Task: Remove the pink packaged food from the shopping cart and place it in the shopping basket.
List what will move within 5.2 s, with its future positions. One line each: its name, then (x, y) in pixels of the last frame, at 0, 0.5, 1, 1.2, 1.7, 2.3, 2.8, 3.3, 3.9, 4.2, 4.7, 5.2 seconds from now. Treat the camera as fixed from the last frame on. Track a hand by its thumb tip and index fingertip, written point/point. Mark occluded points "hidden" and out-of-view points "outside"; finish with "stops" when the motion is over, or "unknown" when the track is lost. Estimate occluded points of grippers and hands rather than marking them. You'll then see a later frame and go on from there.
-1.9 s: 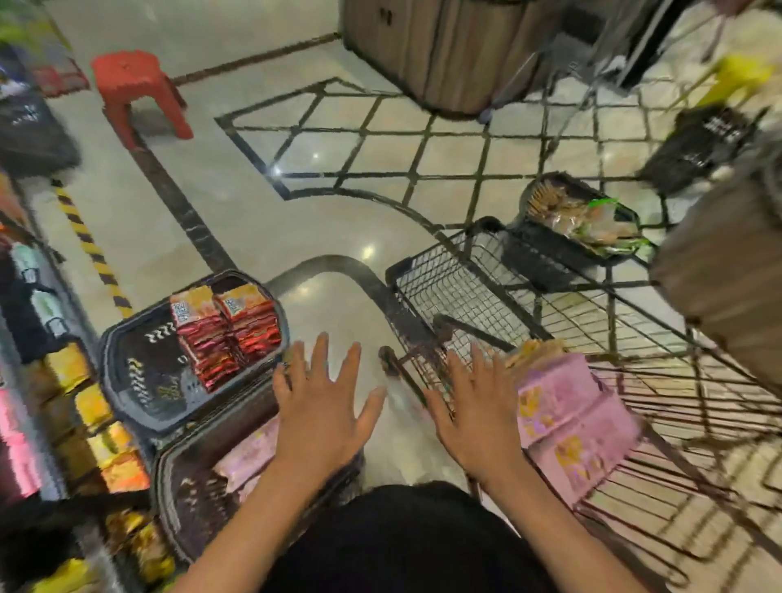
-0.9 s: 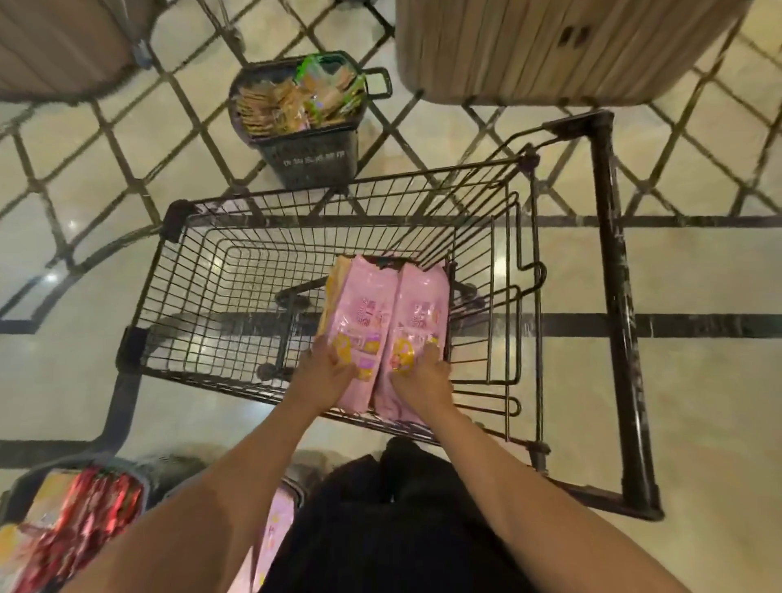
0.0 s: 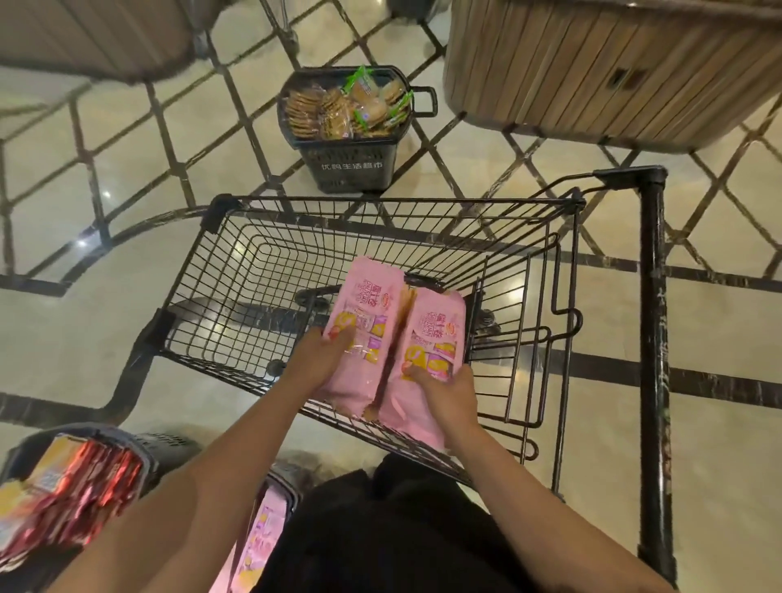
pink snack package: (363, 333) (208, 416) outside outside outside outside outside (247, 562) outside (211, 588) stops
pink snack package: (425, 364) (338, 374) (107, 542) (73, 587) outside (158, 544) (207, 540) (221, 535) (207, 551) (210, 543) stops
left hand: (355, 323)/(344, 339) (210, 414)/(223, 422) outside outside outside outside (212, 592)/(246, 564) (248, 536)/(271, 532) (218, 580)/outside outside outside outside
right hand: (409, 370)/(441, 367) (333, 407)/(353, 367) (97, 583)/(122, 530) outside/(85, 572) outside (148, 578)/(154, 548) (205, 552)/(190, 538) (217, 531)/(182, 539) (183, 550)/(167, 557) outside/(127, 591) outside outside

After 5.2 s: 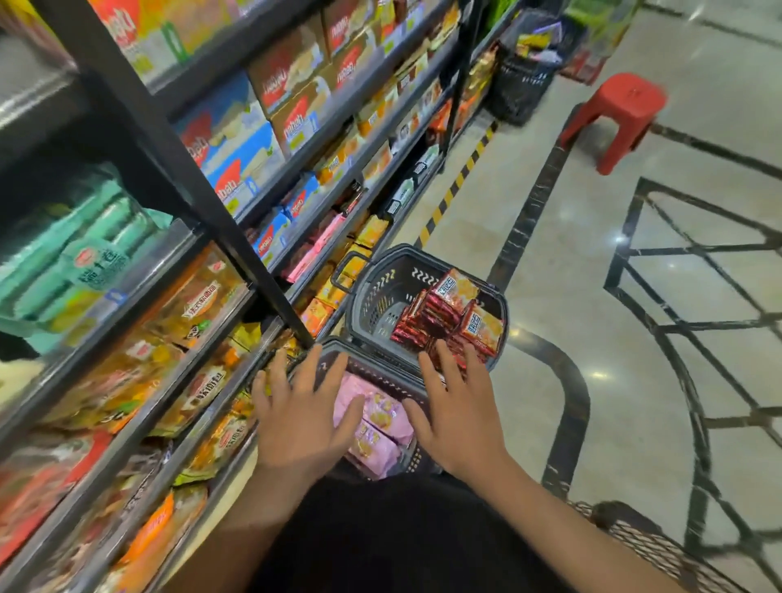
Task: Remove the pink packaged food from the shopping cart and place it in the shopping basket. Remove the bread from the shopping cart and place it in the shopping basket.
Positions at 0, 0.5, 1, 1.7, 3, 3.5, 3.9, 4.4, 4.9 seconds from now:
tan bread package: outside outside outside outside outside outside outside outside (354, 456)
tan bread package: outside outside outside outside outside outside outside outside (440, 524)
left hand: (358, 397)/(337, 361) (395, 474)/(405, 424) outside outside outside outside outside outside (355, 462)/(357, 455)
right hand: (408, 397)/(428, 359) (429, 519)/(475, 494) outside outside outside outside outside outside (406, 528)/(459, 526)

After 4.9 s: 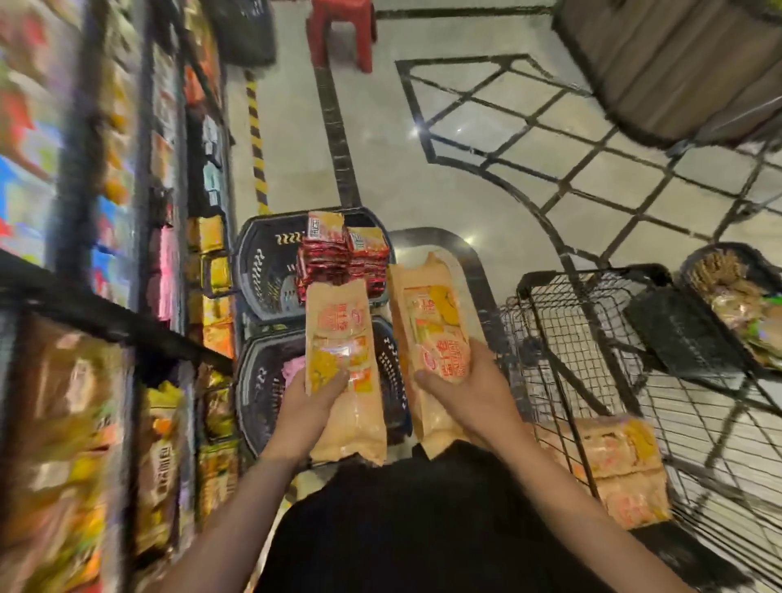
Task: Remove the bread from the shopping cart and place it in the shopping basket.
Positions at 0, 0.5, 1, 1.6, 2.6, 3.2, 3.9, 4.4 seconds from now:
tan bread package: (343, 369) (299, 380) (318, 400) (319, 401) (340, 392) stops
tan bread package: (435, 352) (362, 338) (350, 345) (322, 363) (330, 373) stops
left hand: (347, 371)/(345, 368) (300, 364)/(300, 386) (319, 394)/(320, 403) (334, 394)/(331, 405) (320, 386)/(289, 395) (327, 331)/(295, 341) (331, 292)/(288, 263) (481, 362)/(450, 318)
right hand: (416, 373)/(447, 344) (354, 357)/(369, 326) (358, 360)/(361, 334) (344, 371)/(334, 347) (340, 360)/(327, 339) (335, 322)/(321, 296) (353, 293)/(356, 252) (497, 371)/(520, 337)

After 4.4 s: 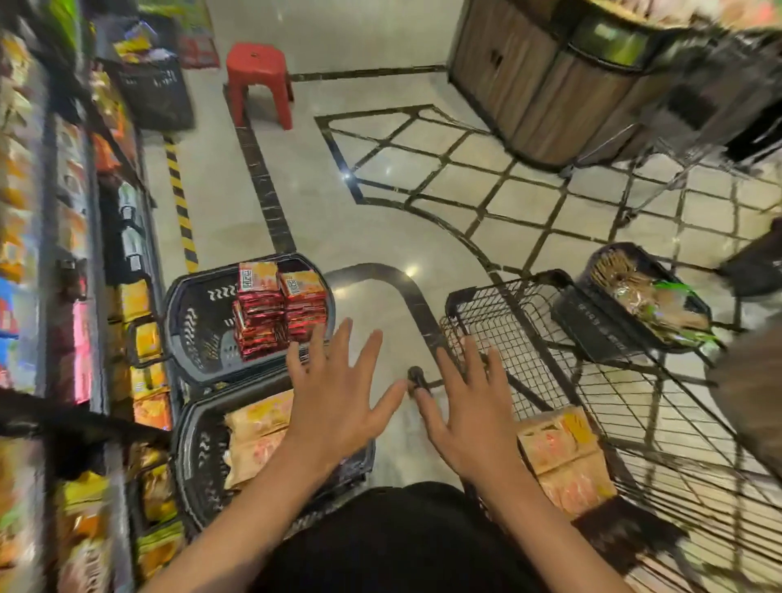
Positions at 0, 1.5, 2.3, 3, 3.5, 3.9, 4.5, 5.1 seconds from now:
tan bread package: (553, 439) (570, 445) (572, 439) (623, 424) (475, 379) (300, 398) (240, 442) (262, 446)
tan bread package: (577, 483) (580, 492) (577, 498) (689, 473) (545, 398) (390, 371) (291, 374) (280, 394)
left hand: (403, 379)/(374, 344) (547, 465)/(527, 418) (562, 438)/(535, 434) (597, 419)/(576, 422) (470, 381)/(447, 389) (299, 404)/(292, 405) (247, 440)/(254, 450) (273, 438)/(281, 450)
right hand: (421, 385)/(439, 350) (545, 489)/(574, 518) (559, 485)/(577, 519) (651, 486)/(704, 489) (523, 427)/(557, 402) (380, 407)/(409, 363) (288, 392)/(306, 358) (293, 405)/(290, 376)

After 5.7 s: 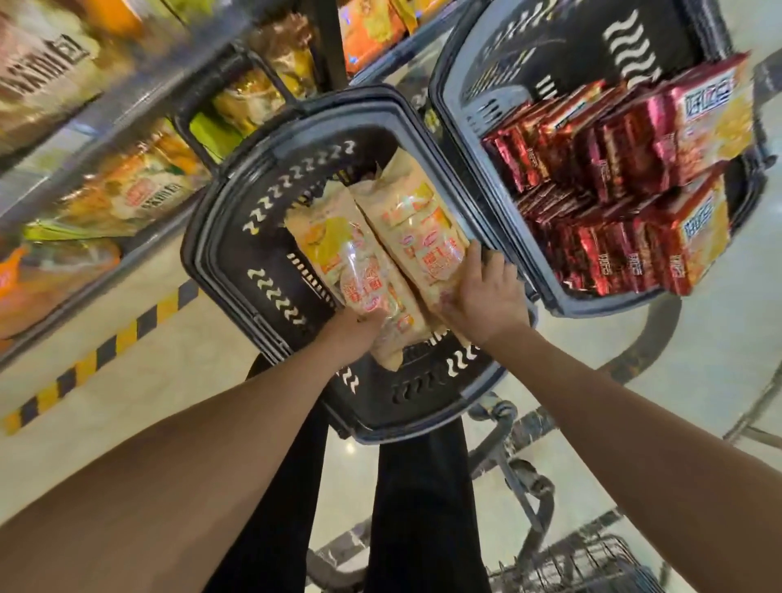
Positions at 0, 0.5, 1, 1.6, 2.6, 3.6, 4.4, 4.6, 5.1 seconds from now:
tan bread package: (356, 271) (359, 276) (382, 311) stops
tan bread package: (418, 238) (419, 238) (425, 262) stops
left hand: (382, 304)/(369, 314) (369, 306)/(337, 327) (422, 416)/(341, 331) unknown
right hand: (438, 296)/(481, 242) (445, 300)/(479, 259) (573, 441)/(586, 356) unknown

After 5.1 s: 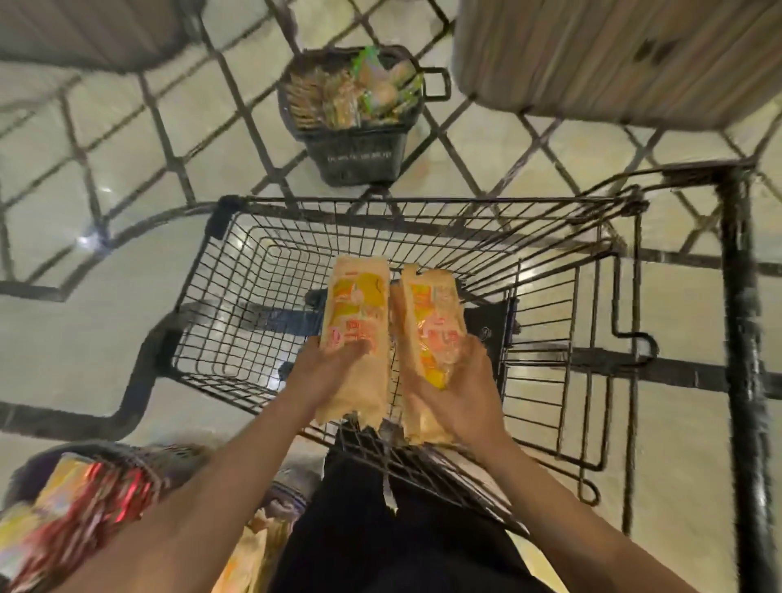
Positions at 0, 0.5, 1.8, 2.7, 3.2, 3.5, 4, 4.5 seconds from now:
tan bread package: (356, 339) (247, 442) outside outside outside outside stops
tan bread package: (431, 348) (348, 389) outside outside outside outside outside outside
left hand: (370, 341)/(346, 341) (266, 462)/(227, 452) outside outside outside outside outside outside
right hand: (406, 374)/(447, 342) (335, 457)/(373, 361) outside (182, 591)/outside (188, 588)/outside outside outside outside

